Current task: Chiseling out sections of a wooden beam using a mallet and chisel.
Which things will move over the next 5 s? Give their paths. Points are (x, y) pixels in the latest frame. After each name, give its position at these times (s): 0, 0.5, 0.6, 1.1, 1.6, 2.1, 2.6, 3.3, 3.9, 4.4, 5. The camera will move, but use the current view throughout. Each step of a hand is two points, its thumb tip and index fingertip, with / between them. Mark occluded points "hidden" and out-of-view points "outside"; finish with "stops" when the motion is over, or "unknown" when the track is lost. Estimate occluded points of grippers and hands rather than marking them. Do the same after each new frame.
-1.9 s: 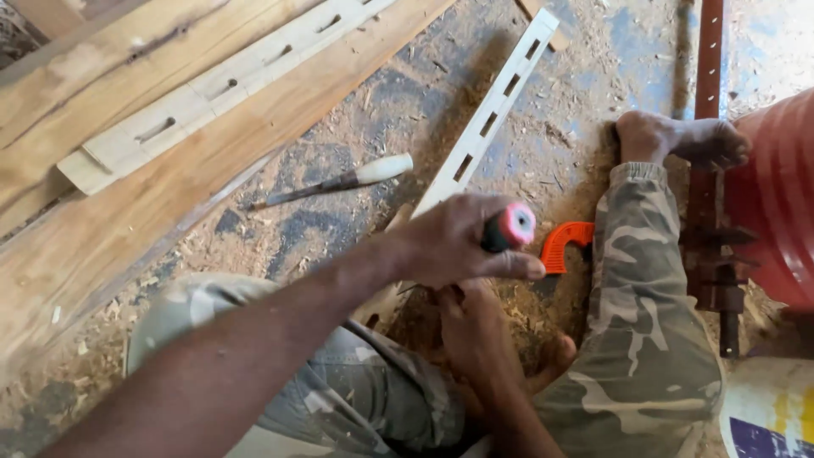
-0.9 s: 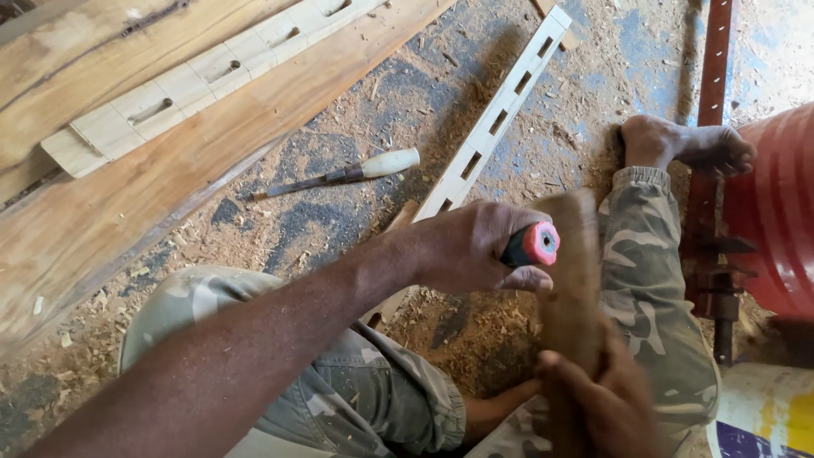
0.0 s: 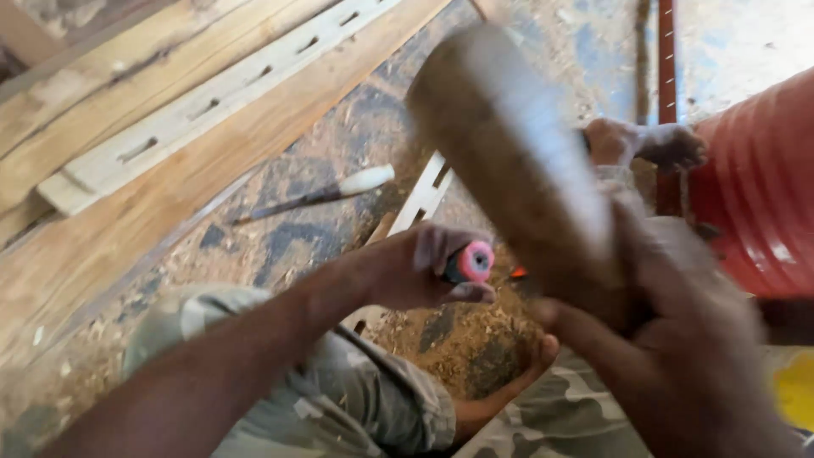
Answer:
chisel with red and dark teal handle: (463, 263) (450, 290) (452, 293) (454, 270) (481, 248) (445, 211) (474, 278) (484, 268) (476, 280) (453, 271) (459, 260)
wooden club mallet: (547, 223) (479, 262) (490, 266) (664, 244) (527, 318) (547, 363) (547, 363) (522, 338) (567, 336) (497, 323) (524, 296)
left hand: (493, 301)/(482, 279) (490, 318)/(480, 287) (490, 320)/(482, 287) (481, 325)/(479, 293) (504, 279)/(488, 271) (487, 248)/(460, 235) (485, 337)/(494, 308) (488, 319)/(489, 296) (485, 321)/(491, 301) (476, 314)/(494, 281) (458, 311)/(469, 285)
right hand: (538, 316)/(617, 190) (502, 320)/(556, 220) (502, 323)/(557, 216) (523, 325)/(581, 217) (491, 325)/(523, 274) (418, 298)/(430, 267) (407, 283)/(407, 293) (499, 324)/(532, 274) (541, 330)/(638, 253) (522, 328)/(588, 228) (513, 308)/(586, 198)

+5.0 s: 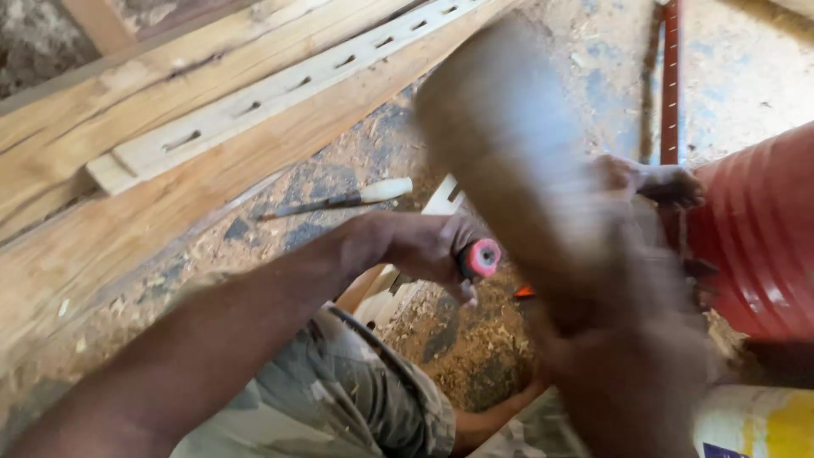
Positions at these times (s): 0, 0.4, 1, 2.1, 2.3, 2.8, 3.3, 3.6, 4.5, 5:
chisel with red and dark teal handle: (471, 260) (451, 255) (331, 216) (308, 239) stops
chisel with white handle: (342, 201) (342, 201) (342, 201) (398, 224) (393, 217) (403, 226) (427, 233) (448, 252) (409, 266) (360, 354)
wooden club mallet: (553, 223) (595, 257) (515, 281) (519, 275) (512, 273) (512, 276) (552, 289) (687, 187) (590, 250) (577, 302)
left hand: (467, 307)/(478, 284) (460, 300)/(472, 276) (390, 211)/(370, 188) (434, 213)/(425, 203) (435, 195)/(420, 199) (445, 216)/(432, 220) (466, 249)/(452, 250) (479, 274)/(461, 270) (443, 286)/(440, 275) (366, 376)/(386, 363)
right hand: (523, 295)/(592, 197) (528, 311)/(585, 214) (505, 341)/(527, 289) (483, 321)/(496, 283) (483, 329)/(498, 282) (483, 334)/(499, 286) (525, 347)/(550, 292) (561, 276)/(612, 219) (528, 311)/(554, 244) (509, 354)/(518, 293)

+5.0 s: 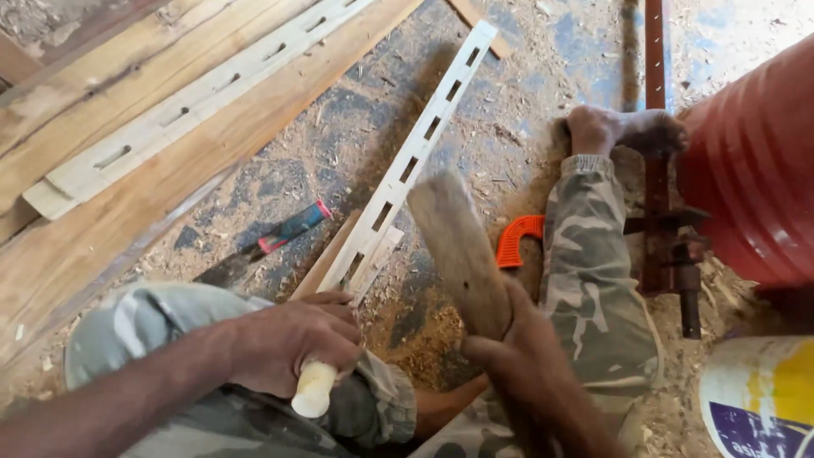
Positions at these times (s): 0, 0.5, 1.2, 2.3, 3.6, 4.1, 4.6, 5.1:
chisel with white handle: (320, 363) (343, 228) (348, 228) (382, 273) (392, 292) (396, 301) (404, 287) (387, 270)
wooden club mallet: (483, 305) (450, 324) (484, 160) (460, 312) (468, 320) (478, 308) (498, 284) (444, 302)
left hand: (321, 387)/(337, 373) (396, 249)/(381, 238) (393, 249)/(375, 252) (422, 268)/(401, 261) (444, 307)/(418, 310) (446, 327)/(428, 310) (421, 298)/(421, 278) (403, 260)/(411, 251)
right hand: (464, 353)/(479, 285) (445, 367)/(459, 331) (466, 255)/(504, 166) (448, 343)/(476, 305) (463, 370)/(497, 324) unknown

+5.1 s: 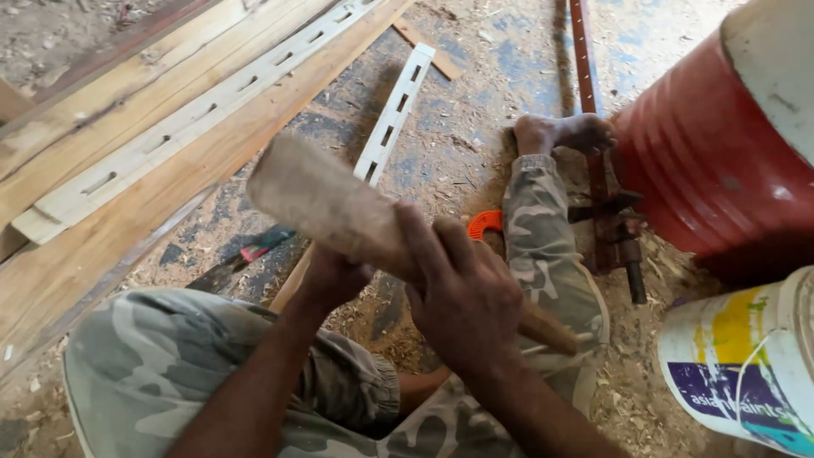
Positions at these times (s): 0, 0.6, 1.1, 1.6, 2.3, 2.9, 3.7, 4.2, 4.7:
chisel with white handle: (359, 250) (336, 231) (349, 196) (270, 183) (308, 171) (339, 162) (355, 167) (364, 170) (368, 167)
wooden club mallet: (394, 244) (394, 216) (437, 294) (455, 312) (369, 167) (445, 291) (432, 286) stops
left hand: (374, 243)/(381, 234) (367, 226)/(369, 208) (383, 178)/(367, 165) (300, 157)/(298, 167) (358, 200)/(358, 179) (366, 153)/(358, 130) (382, 194)/(381, 187) (384, 173)/(384, 163) (383, 184)/(373, 160)
right hand: (409, 271)/(413, 200) (411, 247)/(416, 167) (424, 324)/(429, 300) (471, 356)/(455, 350) (390, 200)/(386, 113) (428, 321)/(447, 285) (301, 125)/(325, 151) (323, 97)/(318, 136) (317, 143)/(327, 173)

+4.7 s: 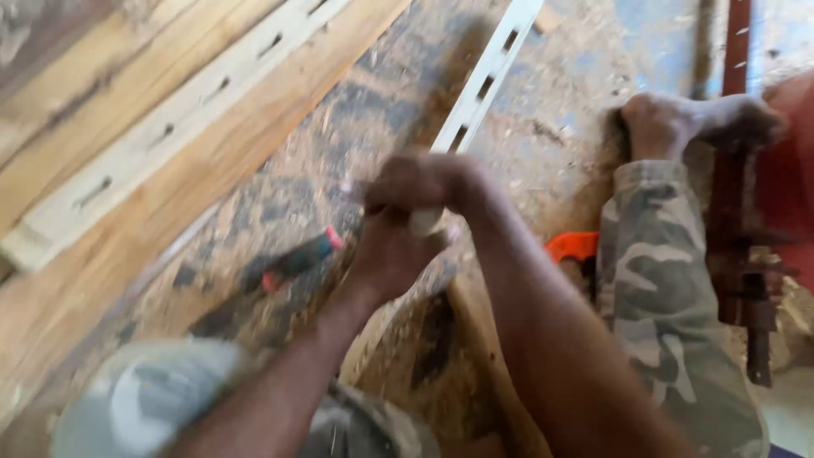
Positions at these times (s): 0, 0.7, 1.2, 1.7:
chisel with white handle: (421, 223) (397, 245) (414, 256) (398, 245)
wooden club mallet: (496, 369) (495, 365) (518, 210) (555, 299)
left hand: (441, 250)/(428, 211) (439, 254)/(428, 216) (448, 264)/(432, 236) (444, 253)/(423, 245)
right hand: (353, 187)/(364, 215) (606, 320)/(602, 298) (520, 257)/(538, 183) (520, 332)/(538, 268)

